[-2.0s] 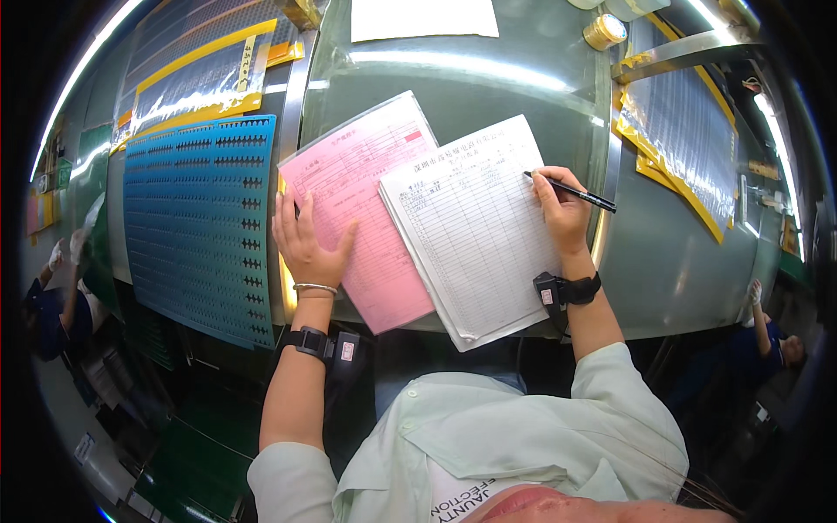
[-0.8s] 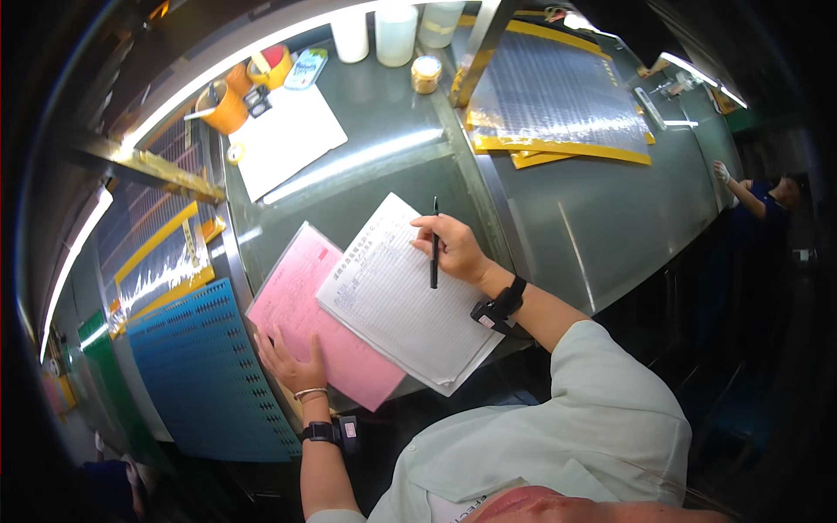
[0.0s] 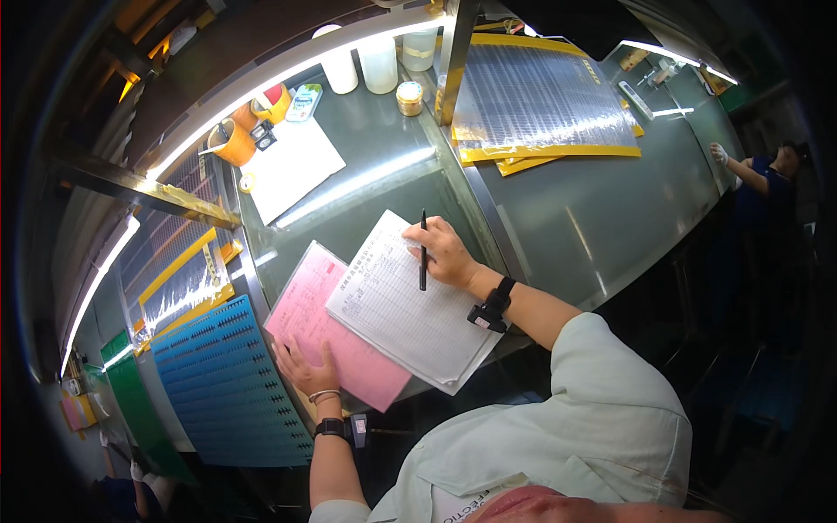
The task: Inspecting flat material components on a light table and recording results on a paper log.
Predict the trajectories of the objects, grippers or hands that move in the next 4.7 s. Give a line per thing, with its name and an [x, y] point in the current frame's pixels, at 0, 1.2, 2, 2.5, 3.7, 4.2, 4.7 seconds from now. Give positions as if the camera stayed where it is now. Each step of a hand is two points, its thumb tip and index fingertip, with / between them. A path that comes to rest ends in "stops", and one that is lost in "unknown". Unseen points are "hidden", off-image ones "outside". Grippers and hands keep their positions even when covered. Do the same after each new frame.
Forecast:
black pen: [424, 250] [445, 260] [437, 261] [438, 259] [444, 254] [442, 256] hidden
right hand: [416, 249]/[409, 236] [418, 265]/[416, 262] stops

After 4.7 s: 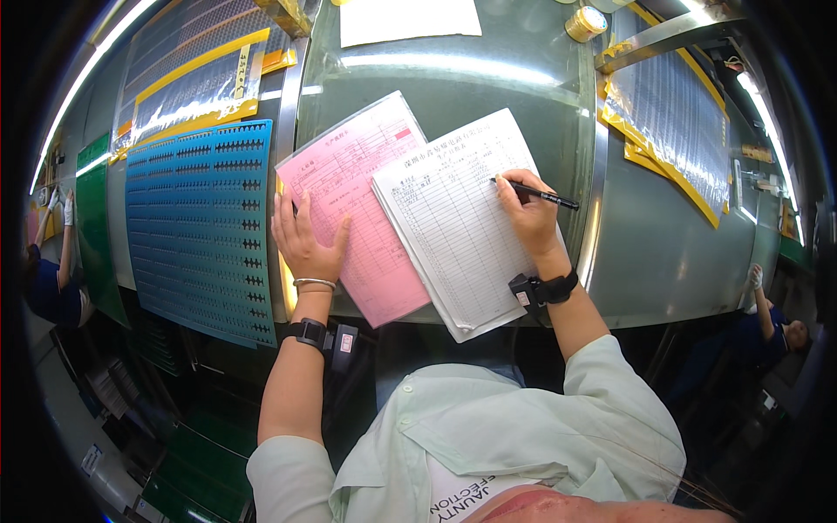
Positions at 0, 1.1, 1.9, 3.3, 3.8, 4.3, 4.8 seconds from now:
black pen: hidden [556, 184] [562, 180] [552, 181] [534, 203] [523, 210] [542, 203]
pink form in clear plastic sleeve: [357, 208] [357, 208] [357, 208] [255, 264] [444, 208] [443, 214] [455, 220]
stack of white log sheets: [466, 225] [466, 225] [466, 225] [485, 216] [484, 327] stops

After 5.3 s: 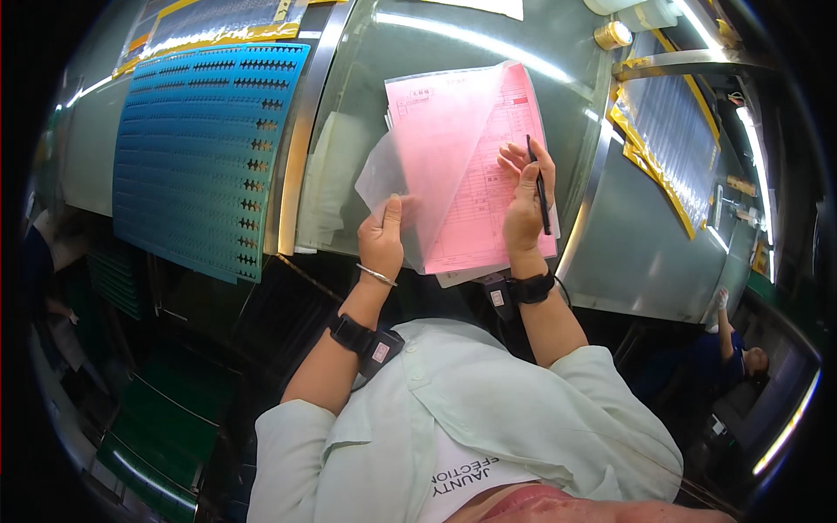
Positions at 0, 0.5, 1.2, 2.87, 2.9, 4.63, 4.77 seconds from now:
black pen: [539, 184] [506, 183] hidden [491, 192] stops
left hand: [394, 198]/[412, 200] [427, 212]/[408, 171] [438, 219]/[424, 175] [432, 215]/[432, 195] stops
right hand: [539, 163]/[528, 142] [506, 182]/[505, 153] [448, 205]/[449, 181] [455, 175]/[457, 169] stops

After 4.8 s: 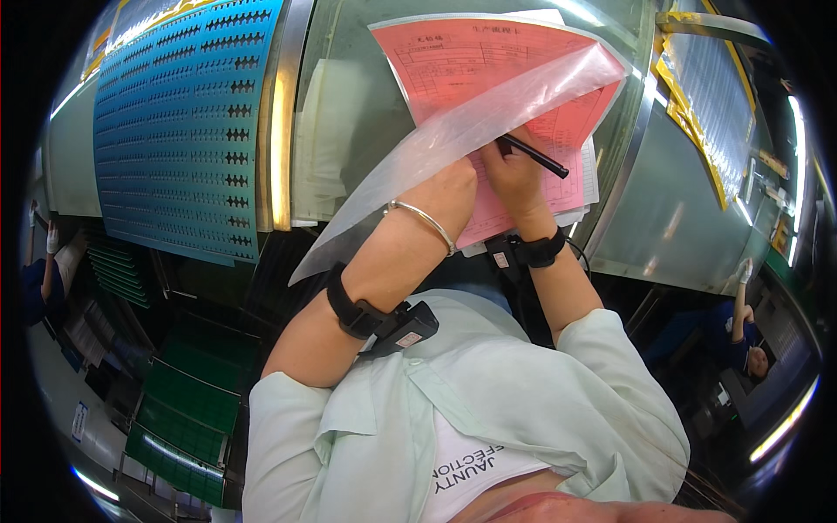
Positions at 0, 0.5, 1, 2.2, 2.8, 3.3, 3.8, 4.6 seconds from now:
black pen: [526, 149] [527, 149] [533, 148] [529, 138] [528, 140] [530, 138] [536, 136] [529, 130]
left hand: [453, 174]/[450, 155] [454, 171]/[451, 154] [454, 173]/[451, 154] [451, 145]/[465, 137] [452, 149]/[466, 141] [452, 150]/[466, 143] [450, 152]/[464, 142] [443, 161]/[457, 142]

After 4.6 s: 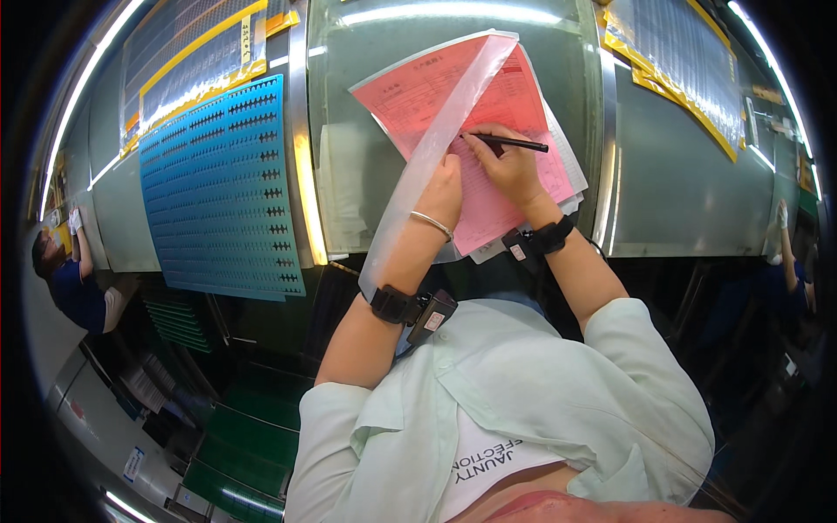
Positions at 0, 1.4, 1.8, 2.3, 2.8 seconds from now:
black pen: [505, 141] outside hidden hidden hidden
pink form in clear plastic sleeve: [468, 133] [404, 168] [415, 165] [438, 127] [389, 148]
stack of white log sheets: [569, 165] [569, 165] [569, 165] [517, 139] [491, 141]
left hand: [441, 186]/[449, 167] [383, 231]/[381, 235] [388, 222]/[382, 223] [413, 176]/[411, 175] [348, 203]/[343, 199]
right hand: [471, 141]/[474, 136] outside outside [539, 132]/[545, 131] [536, 131]/[527, 120]

